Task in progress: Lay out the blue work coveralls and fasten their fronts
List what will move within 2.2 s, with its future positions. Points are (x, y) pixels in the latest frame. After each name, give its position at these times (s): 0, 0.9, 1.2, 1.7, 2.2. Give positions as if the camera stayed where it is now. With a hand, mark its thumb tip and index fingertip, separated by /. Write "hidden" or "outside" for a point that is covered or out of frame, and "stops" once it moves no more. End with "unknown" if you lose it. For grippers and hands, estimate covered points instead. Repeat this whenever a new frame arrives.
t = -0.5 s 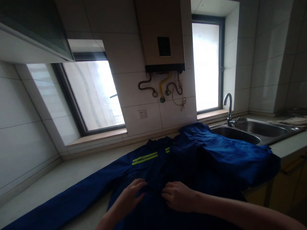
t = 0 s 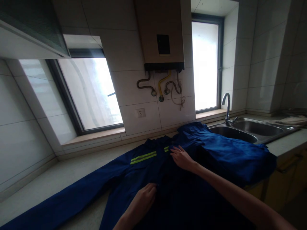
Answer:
left hand: (153, 195)/(160, 196) (155, 197)/(162, 194) (158, 186)/(160, 191) (158, 186)/(160, 189) (146, 190)/(147, 191)
right hand: (174, 158)/(170, 157) (181, 157)/(177, 150) (176, 187)/(167, 185) (176, 192)/(165, 189) (172, 195)/(165, 195)

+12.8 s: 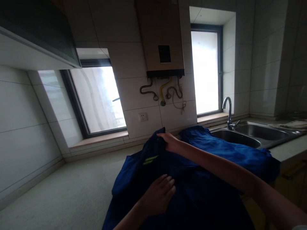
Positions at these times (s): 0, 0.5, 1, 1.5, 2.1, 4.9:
blue work jacket with yellow reflective stripes: (170, 188) (172, 182) (172, 184) (171, 185) (170, 186) hidden

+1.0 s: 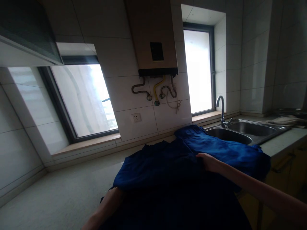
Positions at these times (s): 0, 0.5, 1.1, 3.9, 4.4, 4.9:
blue work jacket with yellow reflective stripes: (168, 188) (167, 190) (165, 191) hidden hidden (154, 194)
left hand: (122, 191)/(125, 194) (107, 192)/(116, 182) (104, 198)/(112, 187) unknown
right hand: (197, 158)/(195, 163) (197, 164)/(192, 159) (187, 165)/(188, 164) unknown

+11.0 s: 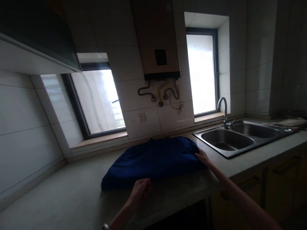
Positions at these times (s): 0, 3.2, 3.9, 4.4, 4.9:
blue work jacket with yellow reflective stripes: (154, 161) (163, 176) (165, 178) (166, 180) (167, 180)
left hand: (150, 175)/(149, 184) (123, 163)/(117, 169) (155, 175)/(157, 164) (161, 166)/(160, 173) (167, 166)/(166, 168)
right hand: (196, 154)/(194, 149) (222, 194)/(223, 191) (194, 163)/(189, 159) (177, 154)/(175, 156) (166, 162)/(164, 165)

